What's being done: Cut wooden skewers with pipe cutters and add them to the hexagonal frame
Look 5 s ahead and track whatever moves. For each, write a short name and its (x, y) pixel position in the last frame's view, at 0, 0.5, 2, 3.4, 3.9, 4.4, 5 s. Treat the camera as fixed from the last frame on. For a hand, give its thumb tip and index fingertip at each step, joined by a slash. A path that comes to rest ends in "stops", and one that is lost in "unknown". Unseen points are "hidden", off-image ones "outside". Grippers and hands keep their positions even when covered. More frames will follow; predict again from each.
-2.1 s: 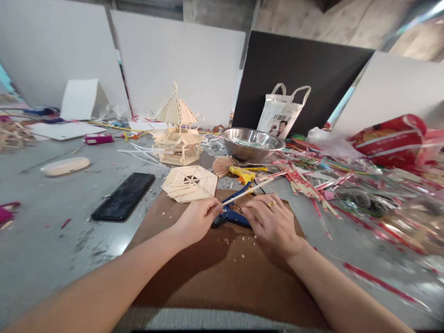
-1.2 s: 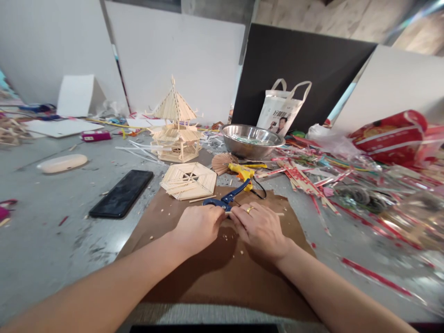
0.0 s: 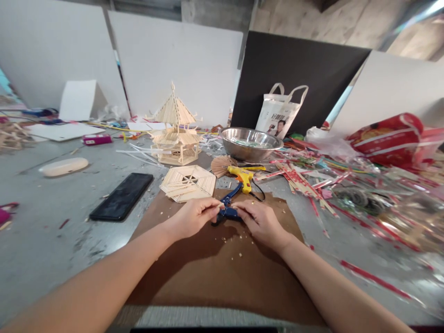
pair of wooden sticks: (228, 208) (227, 217) (222, 215) (229, 211) stops
short wooden stick: (220, 205) (220, 202) (219, 225) (218, 214) (222, 218) (224, 215) (224, 212)
left hand: (221, 209)/(225, 213) (223, 205)/(223, 211) (229, 220)/(229, 226) (228, 210)/(232, 208) (231, 218)/(236, 213) (229, 221)/(231, 222) (230, 220)/(231, 223)
right hand: (239, 211)/(231, 208) (234, 219)/(231, 215) (236, 216)/(230, 195) (227, 218)/(223, 224) (226, 223)/(224, 233) (225, 225)/(222, 233) (223, 227)/(221, 231)

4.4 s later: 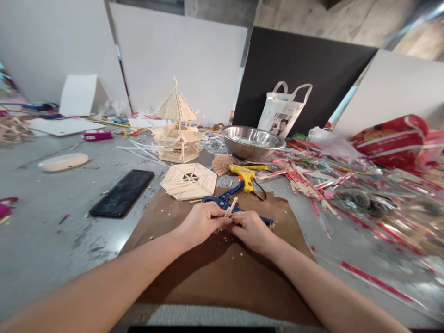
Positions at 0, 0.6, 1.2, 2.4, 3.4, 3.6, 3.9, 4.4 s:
blue pipe cutter: (226, 200) (226, 200) (230, 203) (248, 192) (250, 195) (247, 199) (243, 205) (239, 208)
pair of wooden sticks: (230, 210) (228, 208) (214, 201) (217, 204) (218, 193) (218, 192) (221, 194) (226, 198)
short wooden stick: (225, 214) (226, 211) (213, 207) (216, 211) hidden hidden hidden hidden
left hand: (231, 220)/(232, 221) (232, 219)/(232, 223) (220, 199)/(221, 207) (224, 207)/(224, 212) (212, 202)/(210, 210) (211, 201)/(209, 207) (211, 203)/(211, 204) (212, 206)/(212, 207)
right hand: (226, 223)/(224, 232) (224, 226)/(222, 230) (239, 215)/(241, 213) (242, 212)/(237, 202) (253, 213)/(252, 190) (251, 215)/(250, 191) (250, 218)/(245, 194) (245, 220)/(241, 200)

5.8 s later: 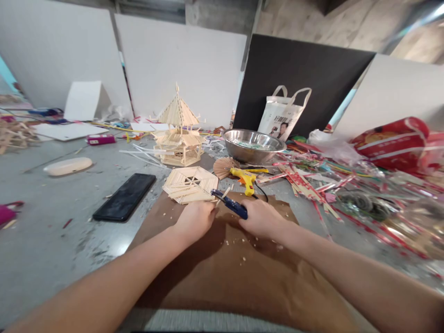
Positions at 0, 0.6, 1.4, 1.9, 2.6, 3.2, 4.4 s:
blue pipe cutter: (235, 206) (235, 207) (235, 207) (237, 205) (250, 203) (258, 180) (267, 186)
pair of wooden sticks: (221, 198) (216, 198) (215, 198) (211, 201) (203, 192) (203, 190) hidden
left hand: (217, 208)/(212, 216) (211, 206)/(208, 213) (212, 206)/(209, 214) (212, 206)/(208, 215) (208, 195)/(204, 206) (208, 192)/(204, 203) (183, 185)/(185, 186)
right hand: (240, 217)/(243, 215) (236, 217)/(242, 224) (235, 217)/(241, 225) (235, 216)/(240, 223) (241, 201)/(242, 210) (249, 189)/(257, 177) (262, 191)/(277, 185)

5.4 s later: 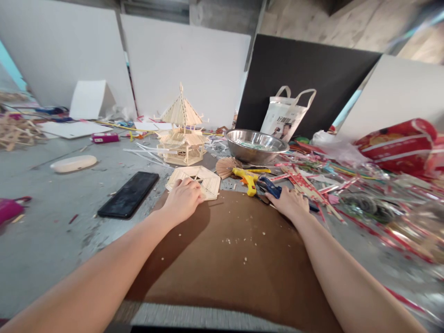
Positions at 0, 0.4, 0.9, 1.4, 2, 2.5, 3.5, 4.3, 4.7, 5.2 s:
blue pipe cutter: (272, 190) (276, 200) (292, 200) stops
pair of wooden sticks with red-printed wrapper: hidden hidden hidden hidden hidden (210, 229) (216, 234) (200, 204) (205, 208) (211, 219)
clear and red plastic wrapper: hidden hidden hidden hidden hidden (217, 253) (228, 254) (210, 212) (212, 221) (215, 243)
left hand: (203, 197)/(199, 201) (192, 189)/(190, 191) (191, 188)/(190, 190) (202, 193)/(203, 192) (219, 207)/(223, 182) (214, 204)/(214, 205) (209, 210)/(206, 213) (187, 191)/(190, 190) (199, 189)/(200, 186) (212, 199)/(222, 189)
right hand: (267, 192)/(283, 192) (264, 191)/(276, 193) (265, 184)/(263, 180) unknown

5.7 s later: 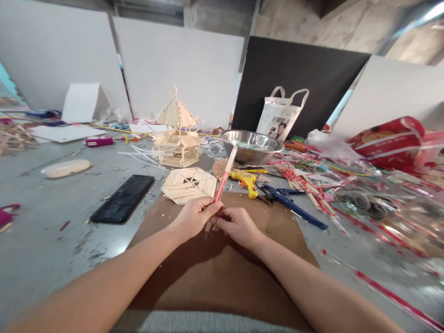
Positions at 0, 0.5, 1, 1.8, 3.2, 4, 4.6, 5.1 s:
pair of wooden sticks with red-printed wrapper: (225, 176) (237, 192) (234, 196) (239, 194) (230, 175) (209, 180) (210, 200) hidden
clear and red plastic wrapper: (221, 191) (228, 198) (227, 200) (224, 203) hidden (262, 223) stops
left hand: (220, 203)/(220, 212) (220, 206)/(219, 217) (219, 207)/(216, 218) (223, 208)/(221, 220) (210, 198)/(210, 205) (218, 210)/(226, 204) (219, 211)/(222, 208) (220, 211)/(220, 209)
right hand: (213, 216)/(216, 225) (250, 184)/(241, 186) (241, 188)/(237, 194) (227, 199)/(224, 203) (224, 214)/(210, 208) (209, 231)/(203, 226) (208, 233)/(203, 229) (208, 233)/(201, 231)

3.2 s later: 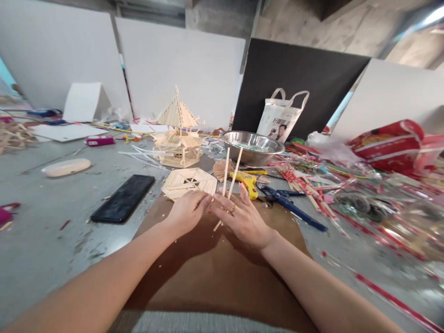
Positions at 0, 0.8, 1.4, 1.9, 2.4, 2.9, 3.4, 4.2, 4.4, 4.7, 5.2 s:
short wooden stick: (217, 226) hidden hidden hidden hidden hidden (210, 205) hidden hidden hidden hidden
pair of wooden sticks with red-printed wrapper: (230, 176) (210, 181) (211, 200) hidden hidden hidden (210, 196) hidden hidden hidden hidden
left hand: (211, 199)/(210, 206) (218, 211)/(227, 205) (219, 212)/(222, 209) (220, 212)/(220, 210) (218, 209)/(213, 216) (222, 208)/(221, 213) (206, 190)/(205, 197) (218, 207)/(225, 203) (217, 208)/(227, 204) stops
right hand: (224, 215)/(210, 209) (209, 232)/(203, 227) stops

